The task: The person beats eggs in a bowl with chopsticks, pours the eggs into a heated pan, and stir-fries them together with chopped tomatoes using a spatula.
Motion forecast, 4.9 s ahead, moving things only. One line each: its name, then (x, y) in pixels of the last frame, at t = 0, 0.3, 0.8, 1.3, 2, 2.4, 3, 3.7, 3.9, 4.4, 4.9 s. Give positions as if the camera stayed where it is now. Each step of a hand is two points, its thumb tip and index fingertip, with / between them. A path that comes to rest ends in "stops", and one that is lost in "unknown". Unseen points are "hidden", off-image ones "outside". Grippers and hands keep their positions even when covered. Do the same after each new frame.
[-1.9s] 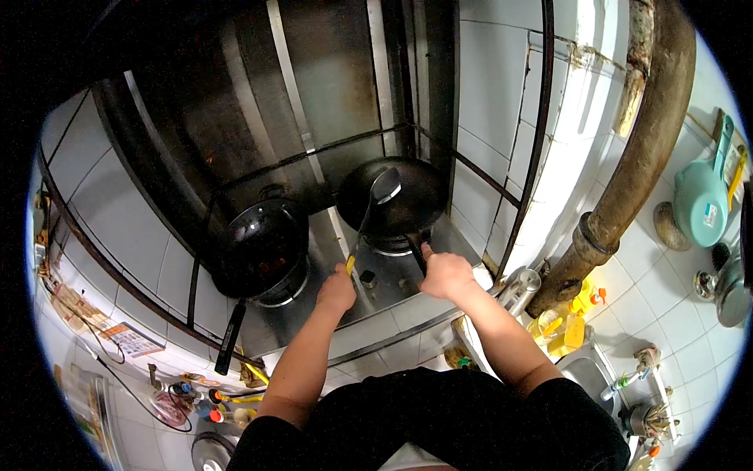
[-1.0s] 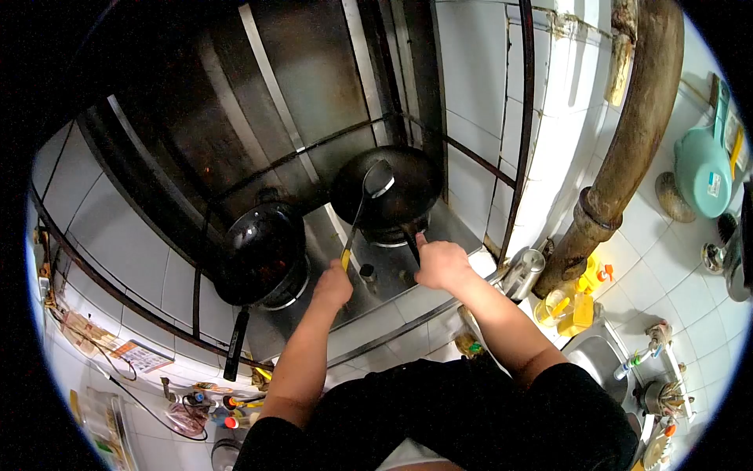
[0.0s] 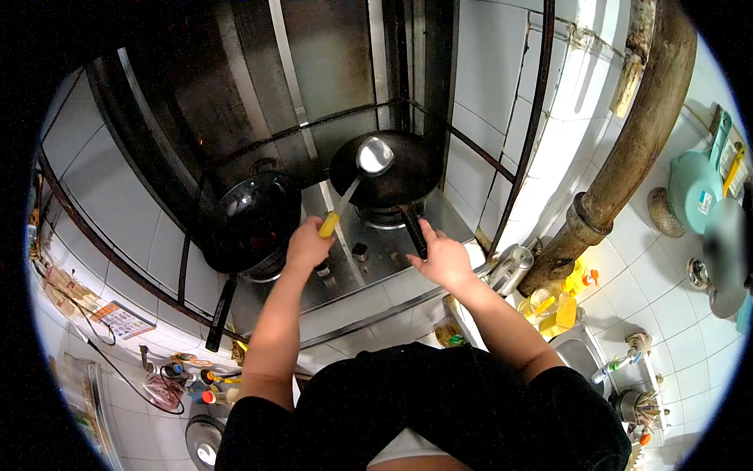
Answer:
metal spatula with yellow handle: (348, 194) (343, 187) (377, 186) (336, 184) (385, 192) (365, 202) (351, 190) (359, 193) (355, 186) (354, 196) (355, 201)
shallow black frying pan: (386, 171) (390, 172) (398, 169) (401, 166) (400, 166) (392, 168) (393, 167) (396, 168) (397, 168) (389, 167) (378, 169)
left hand: (331, 239)/(321, 225) (325, 216)/(324, 202) (366, 202)/(361, 192) (314, 179)/(308, 179) (368, 208)/(362, 208) (349, 221)/(341, 223) (338, 229)/(335, 229) (341, 215)/(344, 226) (337, 218)/(336, 213) (332, 235)/(337, 213) (341, 237)/(338, 227)
right hand: (415, 257)/(426, 219) (423, 252)/(421, 222) (428, 249)/(425, 222) (426, 248)/(424, 221) (431, 248)/(428, 219) (431, 249)/(428, 219) (432, 249)/(428, 219) (433, 249)/(430, 219) (432, 249)/(430, 219) (432, 247)/(430, 219) (422, 243)/(435, 219)

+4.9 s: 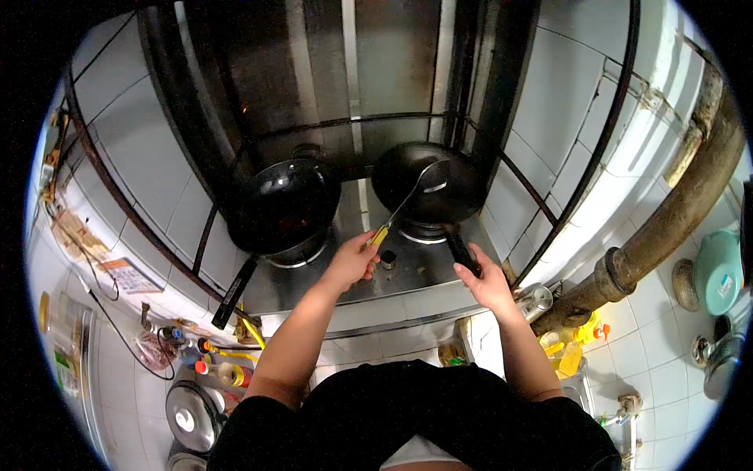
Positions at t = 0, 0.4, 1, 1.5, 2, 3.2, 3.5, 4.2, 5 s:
metal spatula with yellow handle: (398, 211) (409, 204) (410, 209) (406, 212) (405, 210) (404, 210) (406, 209) (403, 206) (392, 183)
left hand: (376, 244)/(374, 233) (388, 235)/(386, 216) (381, 248)/(386, 227) (380, 250)/(389, 228) (379, 247)/(388, 227) (377, 247)/(387, 224) (376, 248)/(386, 227) (375, 237)/(383, 218) (370, 236)/(371, 210)
right hand: (456, 269)/(472, 246) (461, 267)/(468, 251) (461, 266)/(468, 253) (470, 253)/(461, 256) (463, 254)/(463, 257) (458, 258)/(452, 262) (463, 261)/(454, 265) (470, 262)/(457, 268) (433, 288)/(421, 289)

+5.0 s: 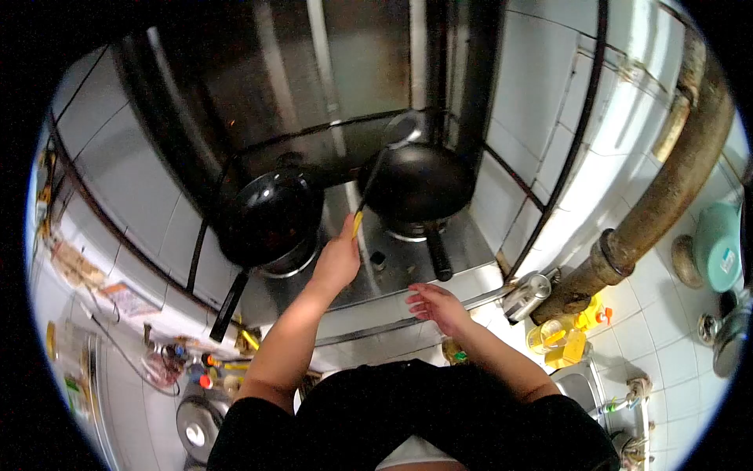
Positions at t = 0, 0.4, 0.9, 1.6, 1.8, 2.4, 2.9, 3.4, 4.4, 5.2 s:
metal spatula with yellow handle: (369, 185) (352, 202) (225, 246) (206, 269) (222, 270) (250, 260) (222, 274) (231, 266) (268, 258) (282, 241)
deep glossy black wok: (271, 218) (271, 218) (271, 218) (268, 221) (273, 222) (277, 205) (277, 210) (286, 210) (283, 214) (293, 205)
left hand: (353, 240)/(352, 214) (331, 232)/(328, 209) (213, 289)/(221, 276) (201, 316)/(208, 305) (213, 310)/(218, 303) (233, 295)/(234, 281) (192, 303)/(197, 293) (206, 296)/(212, 288) (251, 277)/(253, 272) (256, 264)/(263, 257)
right hand: (421, 287)/(411, 288) (317, 295)/(313, 301) (249, 276)/(252, 291) (248, 302)/(252, 311) (276, 306)/(281, 312) (321, 302)/(322, 300) (337, 303)/(336, 300) (343, 290)/(353, 295) (348, 295)/(344, 296) (346, 283)/(353, 285)

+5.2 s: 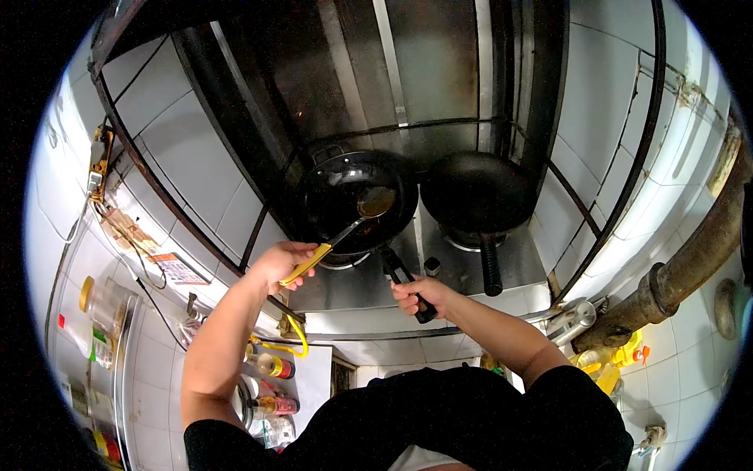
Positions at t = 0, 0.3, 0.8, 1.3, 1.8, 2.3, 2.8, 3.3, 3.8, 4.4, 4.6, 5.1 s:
metal spatula with yellow handle: (339, 235) (354, 214) (426, 195) (460, 198) (429, 193) (326, 219) (322, 260) (326, 212) (431, 193) (395, 193) (394, 194) (394, 207)
deep glossy black wok: (354, 203) (360, 199) (362, 197) (358, 198) (357, 197) (357, 200) (357, 200) (354, 202) (356, 194) (344, 217) (339, 211) (328, 202)
left hand: (311, 255)/(319, 249) (319, 230)/(327, 226) (395, 202)/(396, 200) (426, 215)/(431, 205) (406, 208)/(409, 202) (305, 243)/(311, 229) (303, 265)/(311, 259) (303, 218)/(310, 214) (399, 215)/(400, 200) (376, 196)/(378, 199) (379, 199)/(382, 203) (383, 212)/(387, 214)
right hand: (396, 285)/(402, 287) (399, 279)/(406, 284) (399, 280)/(407, 287) (400, 285)/(408, 292) (393, 285)/(401, 291) (384, 289)/(392, 294) (376, 290)/(387, 296) (369, 287)/(380, 293) (365, 284)/(374, 292) (326, 283)/(333, 289) (313, 281)/(318, 286) (299, 285)/(300, 296)

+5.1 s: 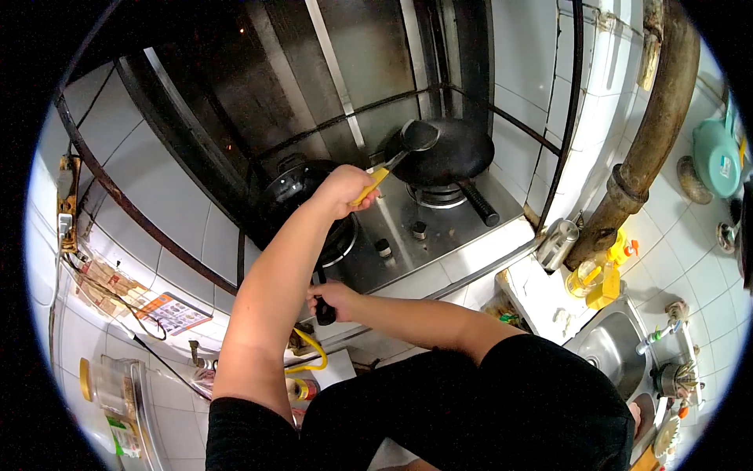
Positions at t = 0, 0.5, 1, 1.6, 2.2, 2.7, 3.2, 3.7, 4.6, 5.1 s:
metal spatula with yellow handle: (389, 166) (395, 181) (398, 161) (405, 162) (390, 180) (422, 169) (438, 172) (437, 200) stops
left hand: (373, 179)/(376, 181) (382, 199)/(383, 203) (383, 203)/(378, 191) (398, 208)/(389, 193) (383, 226)/(373, 209) (409, 219)/(408, 194) (425, 211)/(423, 194) (518, 314)/(507, 310) (641, 458)/(646, 453) unknown
right hand: (305, 285)/(310, 295) (320, 279)/(314, 290) (478, 193)/(473, 200) (501, 201)/(502, 204) (487, 203)/(490, 204) (497, 203)/(499, 206) (489, 199)/(488, 203) (570, 268)/(555, 269) outside unknown

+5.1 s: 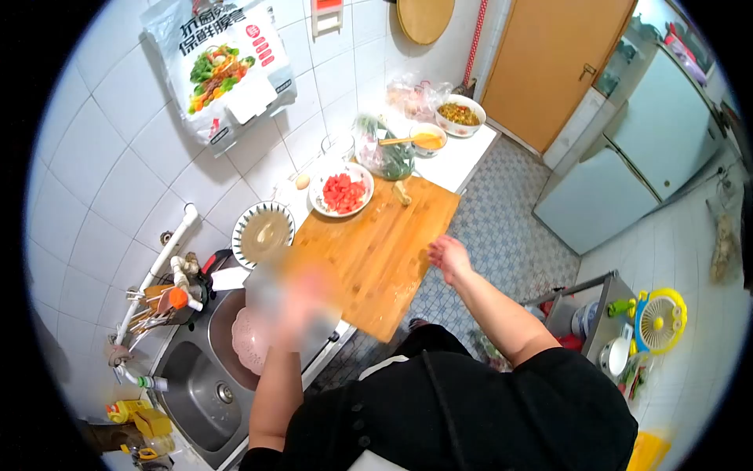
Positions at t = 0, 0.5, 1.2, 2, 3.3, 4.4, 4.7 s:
small white bowl of beaten eggs: (427, 140) (433, 129) (443, 122) (348, 279) outside hidden hidden
pair of wooden chopsticks: (404, 140) (414, 131) (426, 124) (331, 345) outside hidden hidden
left hand: (323, 276)/(314, 267) (387, 135)/(368, 138) (425, 128)/(424, 131) (314, 347)/(320, 339) outside unknown
right hand: (436, 240)/(437, 235) (444, 139)/(448, 142) (453, 139)/(438, 128) (371, 269)/(334, 253) outside unknown

